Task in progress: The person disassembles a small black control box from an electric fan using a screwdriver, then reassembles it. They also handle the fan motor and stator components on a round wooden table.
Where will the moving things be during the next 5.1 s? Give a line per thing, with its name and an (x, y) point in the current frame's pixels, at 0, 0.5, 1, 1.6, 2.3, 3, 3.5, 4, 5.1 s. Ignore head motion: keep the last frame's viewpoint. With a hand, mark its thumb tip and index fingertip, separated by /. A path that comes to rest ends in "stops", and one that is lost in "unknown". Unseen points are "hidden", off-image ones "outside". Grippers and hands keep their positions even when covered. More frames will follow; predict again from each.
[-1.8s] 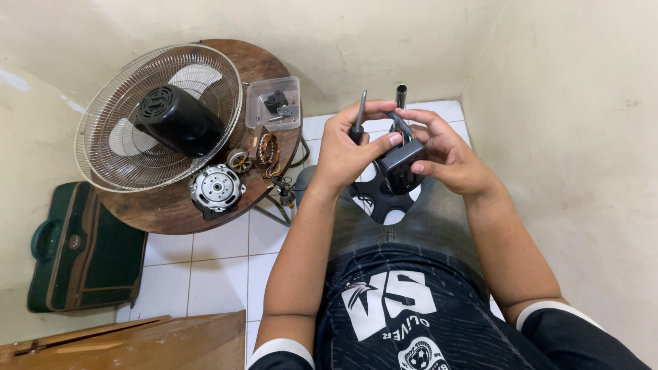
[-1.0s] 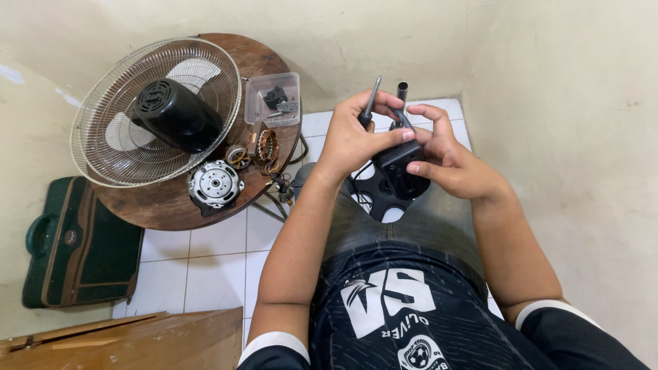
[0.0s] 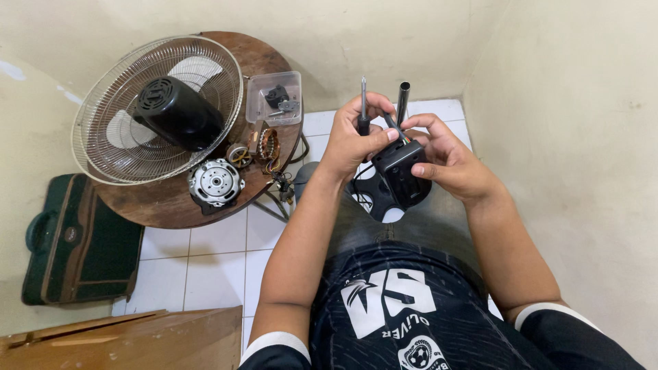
black fan control box: (403, 174) (402, 172) (401, 169) (397, 158) (402, 146) (398, 159) (403, 181) (410, 184) (416, 186)
black-handled screwdriver: (364, 116) (370, 114) (366, 110) (356, 115) (358, 132) (348, 128) (362, 141) (365, 148) (367, 148)
left hand: (395, 134)/(389, 111) (395, 136)/(394, 116) (394, 130)/(390, 114) (393, 117)/(377, 100) (393, 133)/(390, 109) (386, 131)/(374, 114) (391, 153)/(394, 136) (387, 152)/(397, 144) (395, 152)/(401, 147)
right hand: (415, 171)/(405, 126) (406, 172)/(400, 127) (407, 158)/(399, 121) (406, 152)/(410, 111) (408, 146)/(418, 106) (407, 158)/(416, 112) (410, 176)/(405, 118) (414, 176)/(401, 122) (432, 173)/(399, 128)

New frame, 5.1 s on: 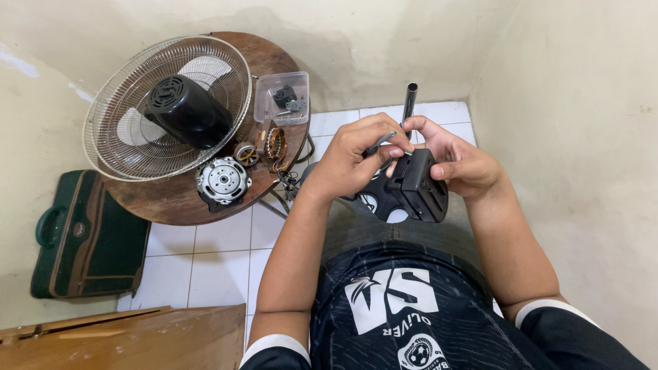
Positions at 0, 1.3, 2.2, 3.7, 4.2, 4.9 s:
black fan control box: (421, 186) (410, 142) (381, 126) (380, 132) (376, 130) (377, 137)
black-handled screwdriver: (372, 148) (364, 143) (337, 113) (347, 99) (337, 100) (341, 105)
left hand: (400, 152)/(406, 147) (401, 149)/(385, 119) (355, 106)/(368, 114) (349, 119)/(373, 103) (343, 122)/(363, 100) (347, 130)/(366, 97)
right hand: (437, 173)/(404, 128) (426, 144)/(435, 100) (413, 142)/(406, 89) (394, 169)/(418, 98) (391, 167)/(409, 104) (386, 173)/(399, 111)

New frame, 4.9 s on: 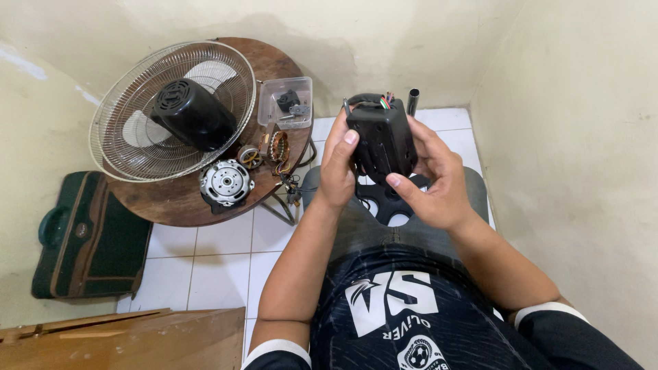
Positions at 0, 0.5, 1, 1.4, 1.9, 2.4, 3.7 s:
black fan control box: (381, 140) (392, 154) (398, 158) (399, 155) (414, 163) (441, 133) (410, 137)
black-handled screwdriver: (347, 109) (359, 139) (366, 148) (366, 148) (375, 166) (369, 181) (348, 140)
left hand: (352, 133)/(371, 102) (372, 160)/(381, 128) (385, 163)/(384, 126) (389, 154)/(385, 125) (403, 179)/(385, 136) (404, 162)/(398, 129) (389, 155)/(385, 111)
right hand: (390, 175)/(403, 115) (406, 179)/(416, 132) (413, 180)/(414, 133) (421, 170)/(418, 127) (443, 181)/(431, 133) (479, 119)/(434, 100) (455, 107)/(408, 121)

